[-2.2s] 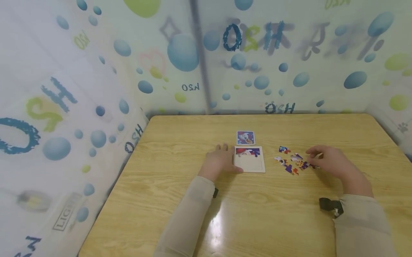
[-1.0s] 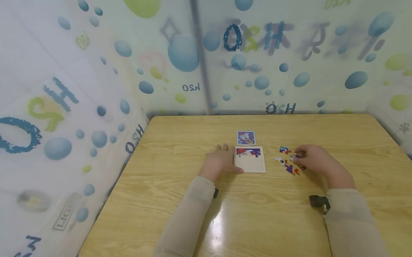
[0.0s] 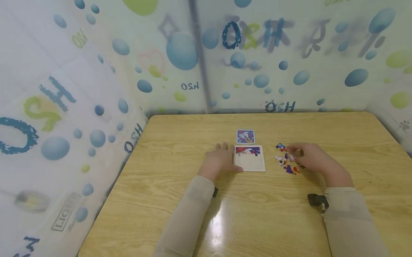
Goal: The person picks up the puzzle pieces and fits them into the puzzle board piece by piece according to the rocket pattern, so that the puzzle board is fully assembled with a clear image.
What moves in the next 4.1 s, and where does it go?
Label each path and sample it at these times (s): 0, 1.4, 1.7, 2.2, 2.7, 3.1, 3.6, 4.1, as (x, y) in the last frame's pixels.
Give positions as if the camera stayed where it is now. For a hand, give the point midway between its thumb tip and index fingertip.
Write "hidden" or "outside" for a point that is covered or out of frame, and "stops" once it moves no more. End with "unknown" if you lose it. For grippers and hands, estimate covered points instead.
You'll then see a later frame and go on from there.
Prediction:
white and purple puzzle piece: (290, 156) (289, 156) (288, 153) (275, 144) (248, 149) (242, 154) stops
right hand: (286, 153) (288, 155) (288, 150) (274, 142) (249, 145) (242, 152) (239, 154) (239, 157)

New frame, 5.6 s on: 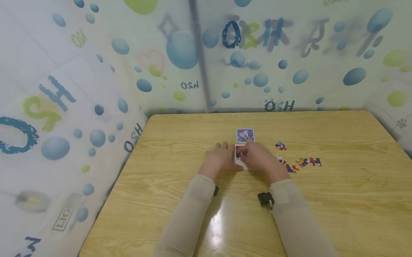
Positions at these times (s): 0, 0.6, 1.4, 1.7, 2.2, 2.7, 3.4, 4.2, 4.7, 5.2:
white puzzle piece with dark spot: (280, 158) (280, 158) (280, 158) (277, 157) (272, 153) (272, 155) (274, 155) (255, 149) (249, 152) (247, 154)
right hand: (235, 155) (256, 137) (273, 158) (270, 159) (265, 155) (267, 157) (269, 158) (251, 152) (245, 155) (244, 157)

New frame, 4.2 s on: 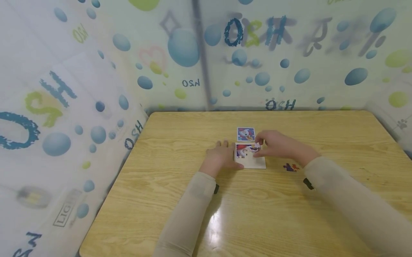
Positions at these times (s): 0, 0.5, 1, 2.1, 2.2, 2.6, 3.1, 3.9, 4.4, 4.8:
white puzzle piece with dark spot: (256, 148) (250, 151) (248, 153) stops
right hand: (252, 151) (245, 154) (244, 156) (244, 156) (244, 156) (244, 156) (244, 155) (272, 142) (285, 148) (292, 153)

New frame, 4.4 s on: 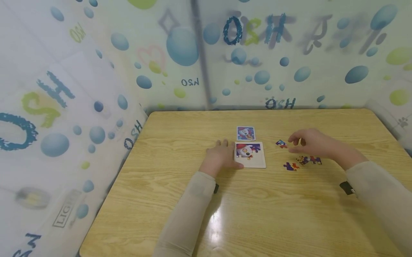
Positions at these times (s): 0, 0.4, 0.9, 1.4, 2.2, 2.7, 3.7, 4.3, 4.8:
red and purple puzzle piece: (315, 160) (315, 160) (315, 160) (315, 160) (315, 159) (315, 160) (316, 158) (282, 158) (259, 153)
right hand: (285, 147) (291, 152) (303, 154) (309, 156) (315, 160) (316, 162) (317, 161) (284, 161) (261, 155)

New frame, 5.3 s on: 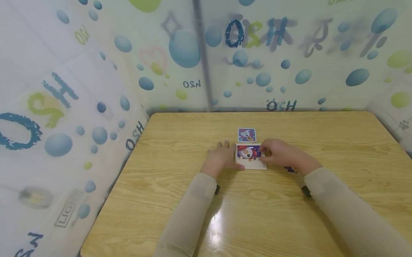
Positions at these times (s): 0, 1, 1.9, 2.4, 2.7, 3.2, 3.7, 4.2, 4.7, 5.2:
right hand: (257, 157) (257, 156) (255, 155) (253, 156) (253, 156) (253, 156) (253, 156) (254, 155) (254, 155) (278, 137)

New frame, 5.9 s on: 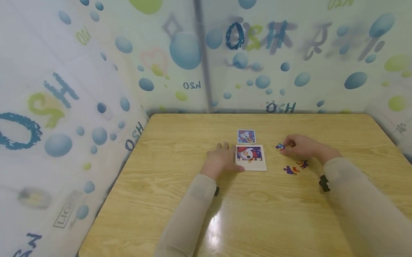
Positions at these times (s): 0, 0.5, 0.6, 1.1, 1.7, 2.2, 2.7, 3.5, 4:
blue and red puzzle piece: (281, 146) (281, 147) (282, 147) (283, 147) (283, 148) (279, 149) (251, 158) (242, 162) (242, 162)
right hand: (279, 150) (280, 148) (278, 149) (279, 147) (278, 149) (273, 150) (247, 161) (239, 166) (239, 164)

